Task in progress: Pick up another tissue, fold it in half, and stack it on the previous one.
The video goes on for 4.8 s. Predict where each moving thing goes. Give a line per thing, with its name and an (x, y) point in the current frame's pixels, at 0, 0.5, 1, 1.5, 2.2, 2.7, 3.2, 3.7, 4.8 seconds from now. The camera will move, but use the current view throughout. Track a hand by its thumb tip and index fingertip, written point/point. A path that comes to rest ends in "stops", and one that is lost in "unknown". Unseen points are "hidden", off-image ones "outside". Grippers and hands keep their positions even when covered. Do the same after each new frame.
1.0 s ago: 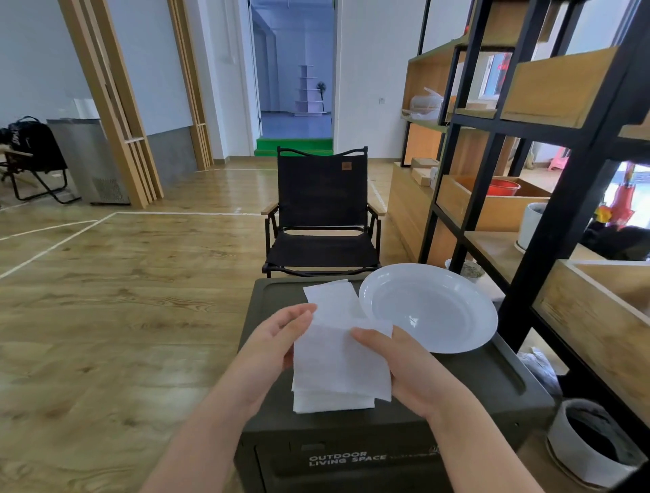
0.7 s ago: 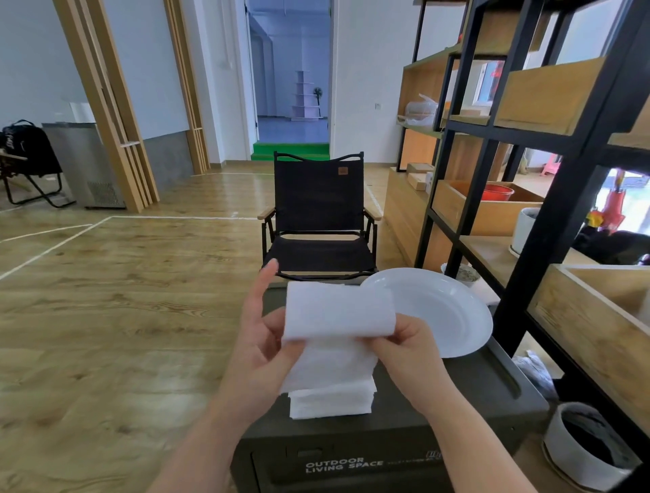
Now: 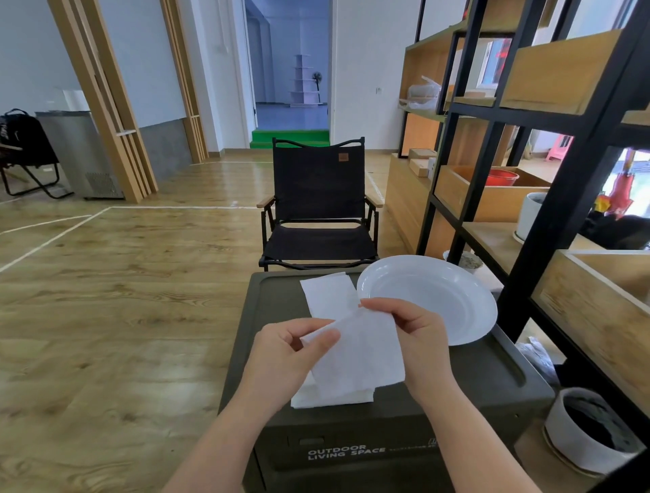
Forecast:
white tissue: (355, 353) (337, 347) (329, 359) (329, 360) (329, 360) (329, 360) hidden hidden hidden
white tissue: (330, 295) (330, 295) (330, 295) (340, 293) (341, 290) (328, 274) (322, 347) (317, 352) (326, 361)
left hand: (335, 330)/(341, 322) (313, 318)/(320, 326) (301, 336)/(295, 345) (330, 332)/(333, 322) (325, 305)/(331, 307) (295, 214)/(307, 226) (308, 328)/(305, 305) (305, 328)/(307, 321) (302, 356)/(287, 363)
right hand: (362, 318)/(363, 305) (361, 324)/(358, 343) (355, 347)/(364, 358) (365, 344)/(380, 352) (380, 329)/(388, 339) (339, 282)/(336, 263) (344, 307)/(366, 265) (342, 322)/(340, 321) (350, 355)/(363, 335)

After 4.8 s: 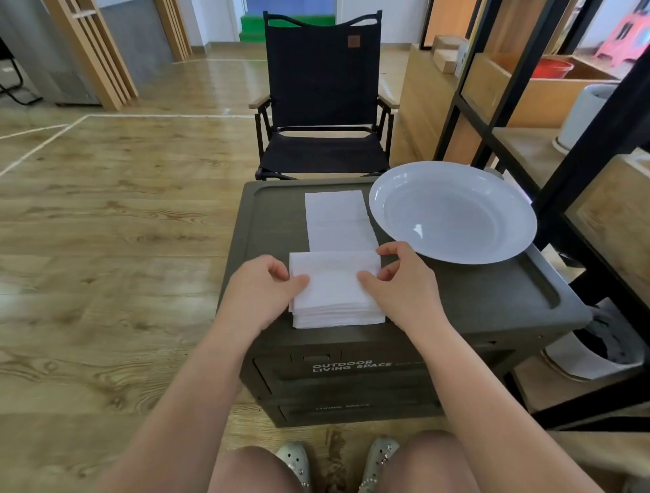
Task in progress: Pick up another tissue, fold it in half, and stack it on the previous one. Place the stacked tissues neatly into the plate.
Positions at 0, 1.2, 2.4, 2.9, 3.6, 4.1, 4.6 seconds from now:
white tissue: (339, 221) (358, 190) (339, 269) hidden hidden hidden hidden
stack of folded white tissues: (338, 310) (338, 310) (338, 310) (339, 284) (346, 277) (392, 227) (450, 214)
left hand: (305, 273)/(288, 280) (332, 182)/(323, 182) (305, 247)/(298, 254) (314, 268)/(293, 277) (336, 269)/(324, 269) (381, 206)/(380, 213) (433, 187)/(422, 203)
right hand: (361, 272)/(377, 250) (375, 176)/(382, 159) (364, 249)/(378, 270) (364, 270)/(381, 268) (364, 275)/(378, 276) (421, 228)/(420, 213) (481, 201)/(479, 211)

